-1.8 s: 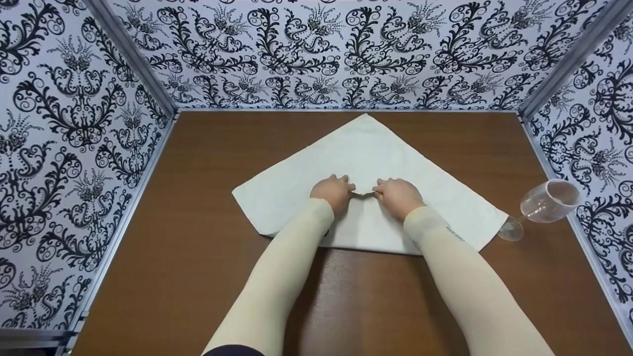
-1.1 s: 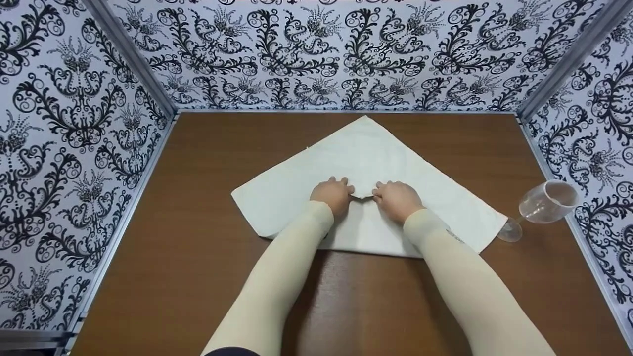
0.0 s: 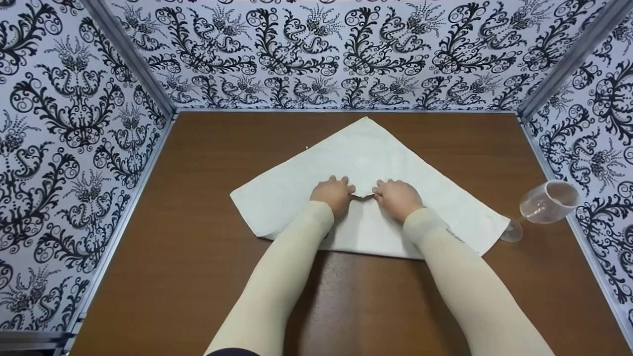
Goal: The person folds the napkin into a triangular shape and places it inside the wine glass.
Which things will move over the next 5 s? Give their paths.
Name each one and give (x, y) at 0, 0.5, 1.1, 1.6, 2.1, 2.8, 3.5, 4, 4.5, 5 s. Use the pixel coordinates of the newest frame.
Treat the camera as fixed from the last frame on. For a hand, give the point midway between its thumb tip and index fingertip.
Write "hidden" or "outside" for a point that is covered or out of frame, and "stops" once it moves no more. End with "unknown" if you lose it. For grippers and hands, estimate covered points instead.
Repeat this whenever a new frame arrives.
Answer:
white cloth napkin: (365, 195) (364, 197) (364, 198) (365, 199) (365, 200) (364, 204) (363, 206) (363, 206) (363, 207) (362, 212)

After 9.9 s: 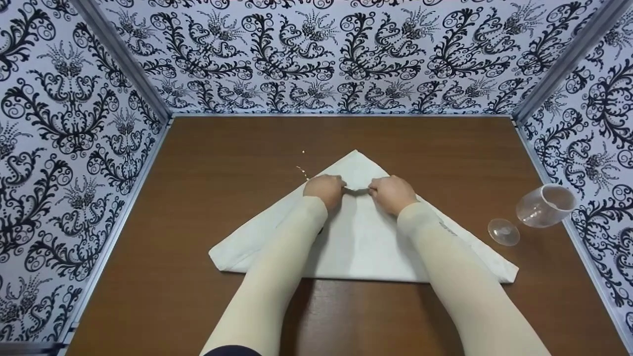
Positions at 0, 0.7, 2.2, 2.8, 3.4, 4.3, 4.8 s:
white cloth napkin: (358, 227) (359, 231) (359, 233) (360, 237) (361, 239) stops

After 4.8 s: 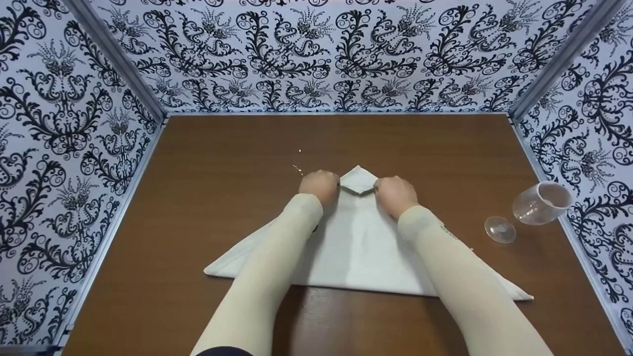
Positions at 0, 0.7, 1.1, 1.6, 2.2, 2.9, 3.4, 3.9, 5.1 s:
left hand: (336, 189) (338, 187) (333, 193) (340, 182) (341, 180) (339, 180) (337, 182) (353, 225) unknown
right hand: (379, 193) (375, 189) (374, 194) (375, 184) (379, 183) (383, 181) (384, 183) (380, 223) unknown

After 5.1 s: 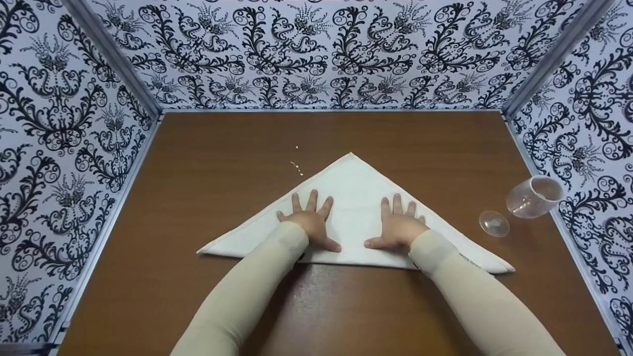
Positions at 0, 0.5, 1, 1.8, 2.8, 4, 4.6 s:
white cloth napkin: hidden (352, 218) (351, 213) (343, 195) stops

